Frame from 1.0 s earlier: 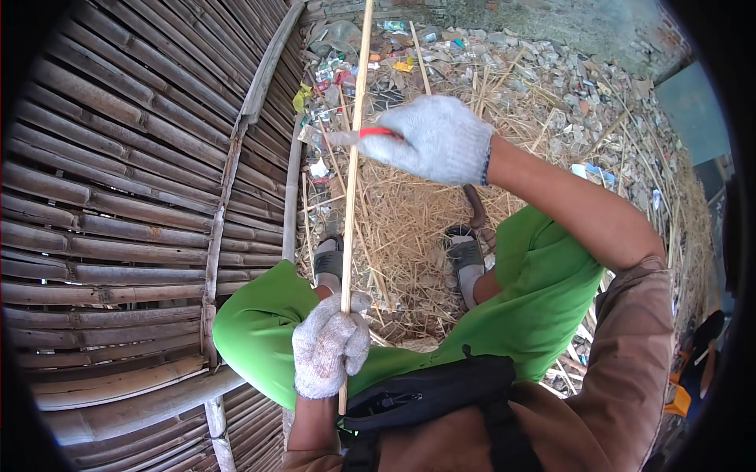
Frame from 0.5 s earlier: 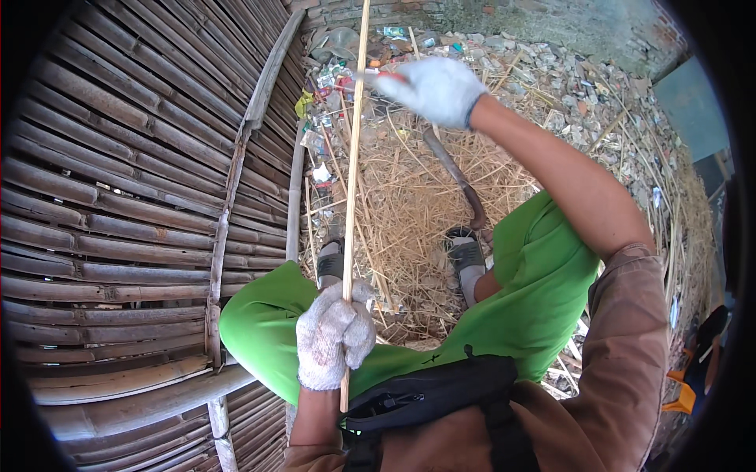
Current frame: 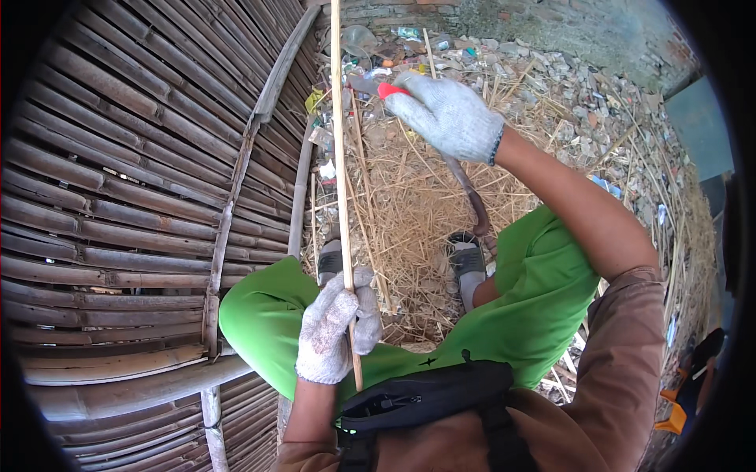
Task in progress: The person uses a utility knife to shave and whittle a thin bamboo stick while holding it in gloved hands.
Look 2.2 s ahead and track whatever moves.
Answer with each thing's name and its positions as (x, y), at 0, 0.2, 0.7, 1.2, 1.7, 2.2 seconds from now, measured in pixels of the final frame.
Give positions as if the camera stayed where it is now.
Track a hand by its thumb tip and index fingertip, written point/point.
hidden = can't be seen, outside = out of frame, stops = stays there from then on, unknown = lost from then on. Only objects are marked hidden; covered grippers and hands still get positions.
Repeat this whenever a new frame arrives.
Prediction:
thin bamboo stick: (341, 195) (341, 189) (357, 189) (351, 186) (332, 191) (353, 193)
red utility knife: (391, 91) (394, 96) (390, 116) (391, 80) (377, 94) (383, 97)
left hand: (345, 291)/(362, 272) (348, 282)/(369, 266) (359, 281)/(371, 271) (352, 279)/(362, 268) (335, 289)/(358, 270) (345, 296)/(371, 284)
right hand: (389, 101)/(404, 96) (382, 115)/(398, 109) (383, 130)/(406, 113) (378, 87)/(405, 78) (368, 106)/(387, 99) (375, 111)/(390, 96)

